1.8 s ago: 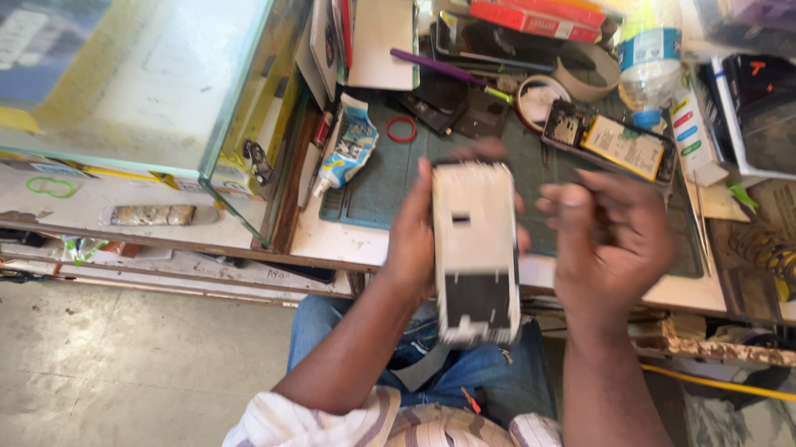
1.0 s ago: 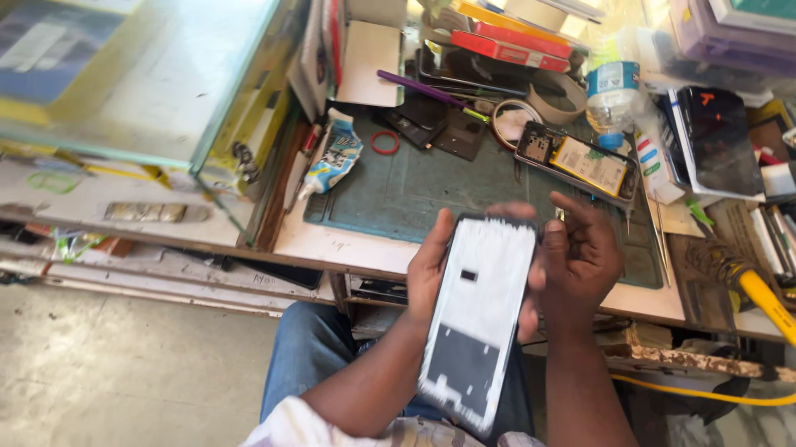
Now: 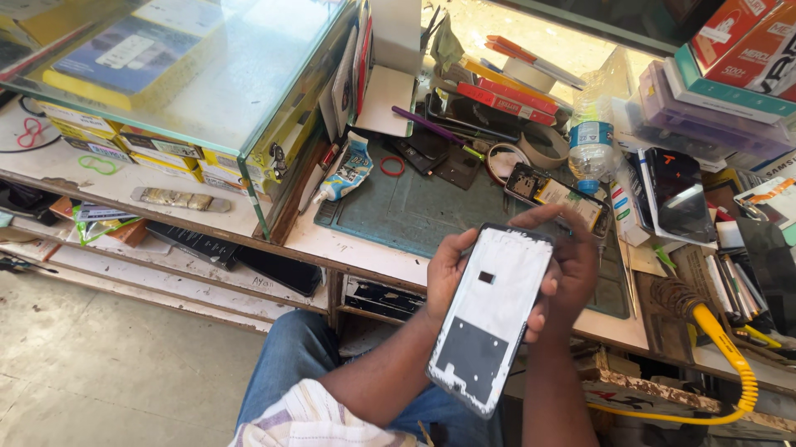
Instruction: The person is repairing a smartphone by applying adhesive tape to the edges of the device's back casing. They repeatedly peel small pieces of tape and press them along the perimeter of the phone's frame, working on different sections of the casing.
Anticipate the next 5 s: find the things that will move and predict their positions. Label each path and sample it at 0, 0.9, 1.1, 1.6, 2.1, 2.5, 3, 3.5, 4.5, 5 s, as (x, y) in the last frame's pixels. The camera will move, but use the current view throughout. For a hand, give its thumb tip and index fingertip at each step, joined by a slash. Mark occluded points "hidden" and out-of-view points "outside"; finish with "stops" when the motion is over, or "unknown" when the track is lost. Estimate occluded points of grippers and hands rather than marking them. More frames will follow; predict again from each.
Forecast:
smartphone frame with silver plate and black patch: (490, 318) (459, 306) (451, 293) (460, 289) (462, 290) (456, 290) stops
small thin metal blade: hidden (509, 268) (501, 271) (504, 268) (511, 239) (468, 269) hidden hidden hidden hidden
left hand: (472, 228)/(551, 213) (428, 317)/(434, 275) (434, 302)/(427, 257) (453, 341)/(408, 260) (460, 341)/(421, 276) (463, 339)/(422, 271) (457, 338)/(424, 271) stops
right hand: (550, 244)/(556, 224) (512, 257)/(510, 262) (501, 251)/(504, 254) (500, 249)/(504, 255) (518, 238)/(508, 220) (470, 261)/(470, 253) (462, 268)/(466, 265) (457, 273)/(464, 270) (471, 260)/(479, 263) (468, 271)/(476, 270)

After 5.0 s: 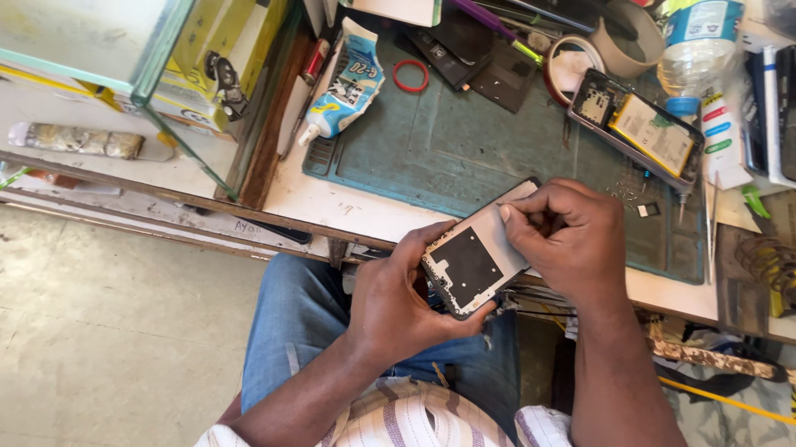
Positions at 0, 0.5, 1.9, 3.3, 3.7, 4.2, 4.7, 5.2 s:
right hand: (507, 213)/(519, 214) (506, 208)/(519, 211) (507, 209)/(516, 209) (509, 198)/(521, 201) (515, 195)/(526, 200) (535, 189)/(540, 193) (519, 206)/(526, 206) (515, 205)/(523, 204)

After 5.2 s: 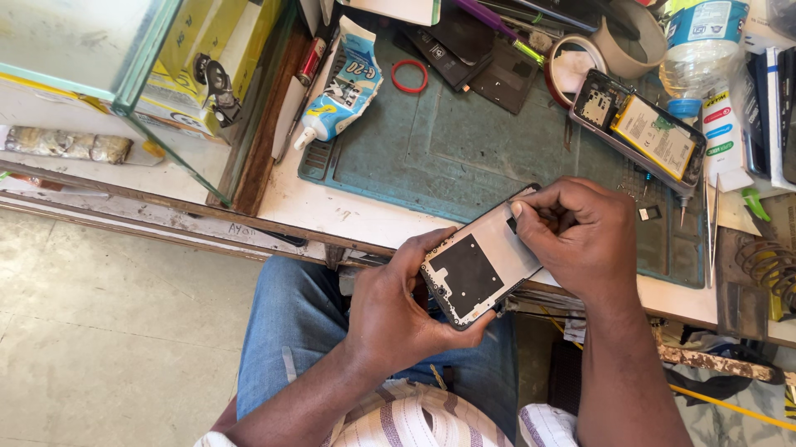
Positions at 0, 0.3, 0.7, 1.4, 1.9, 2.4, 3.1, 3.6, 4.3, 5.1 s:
right hand: (516, 208)/(524, 207) (516, 203)/(525, 203) (520, 198)/(534, 201) (520, 205)/(530, 208) (523, 196)/(536, 204) (533, 188)/(544, 198) (523, 203)/(532, 205) (522, 197)/(534, 203) (551, 196)/(556, 195) (523, 206)/(532, 209)

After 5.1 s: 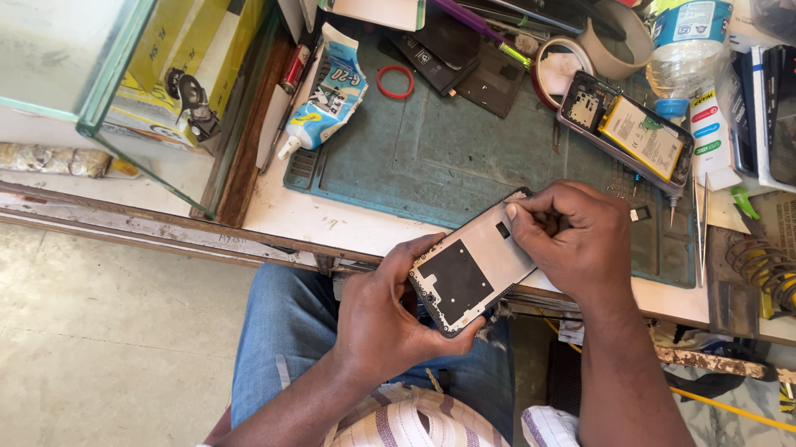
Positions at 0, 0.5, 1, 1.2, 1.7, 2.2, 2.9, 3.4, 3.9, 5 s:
right hand: (513, 210)/(522, 212) (514, 202)/(528, 209) (515, 206)/(526, 213) (514, 206)/(525, 211) (513, 205)/(525, 209) (515, 201)/(529, 209) (539, 196)/(545, 202) (531, 193)/(539, 201) (526, 197)/(533, 208) (526, 195)/(532, 207)

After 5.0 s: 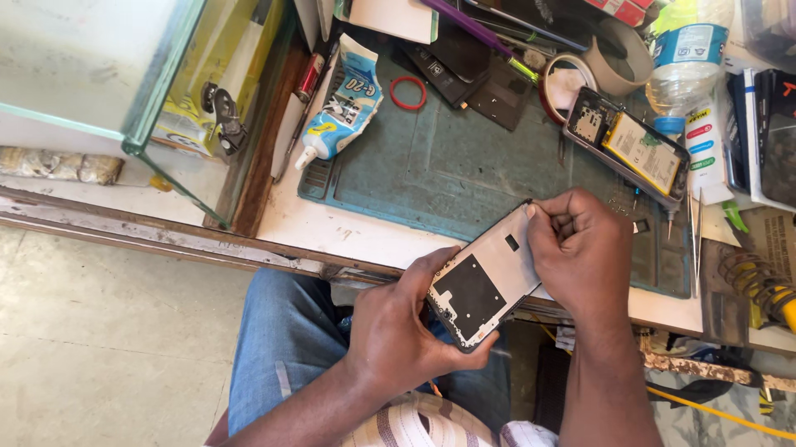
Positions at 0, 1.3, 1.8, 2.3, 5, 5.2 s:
smartphone frame with silver plate and black patch: (489, 274) (495, 276) (544, 301) outside (485, 322) (490, 332)
left hand: (491, 339)/(454, 248) (488, 343)/(449, 247) (528, 372)/(493, 263) outside/(495, 379) (446, 385)/(447, 274) (455, 395)/(451, 277)
right hand: (531, 208)/(537, 219) (601, 220)/(609, 188) unknown

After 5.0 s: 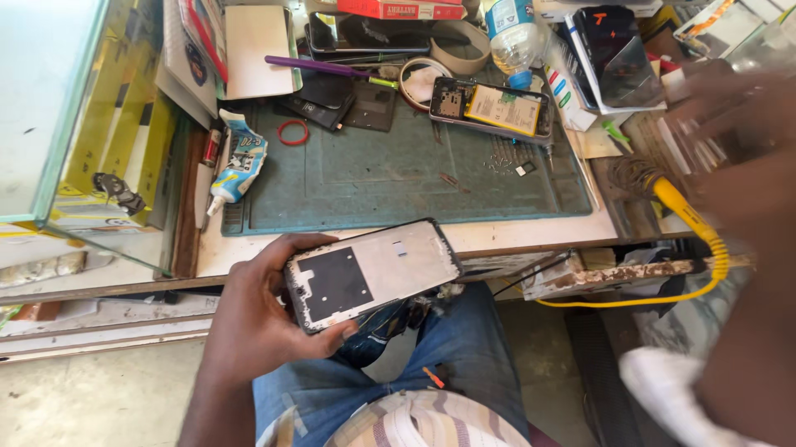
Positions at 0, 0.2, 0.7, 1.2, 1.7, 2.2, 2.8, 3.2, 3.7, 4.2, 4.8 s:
smartphone frame with silver plate and black patch: (372, 274) (373, 279) (381, 245) (385, 236) (385, 231) (389, 233) (389, 233) (389, 233) (389, 235) (389, 233) (407, 222)
small thin metal blade: (453, 181) (453, 181) (452, 169) (451, 158) (426, 174) (431, 182) (424, 183) (424, 184) (404, 177) (465, 158) (457, 154)
left hand: (348, 332)/(331, 248) (352, 336)/(332, 248) (370, 299)/(340, 223) (376, 285)/(342, 224) (374, 277)/(344, 224) (373, 277)/(348, 228) (375, 276)/(349, 229) (375, 277)/(348, 229) (375, 283)/(346, 229) (371, 281)/(352, 235) (372, 281)/(369, 239)

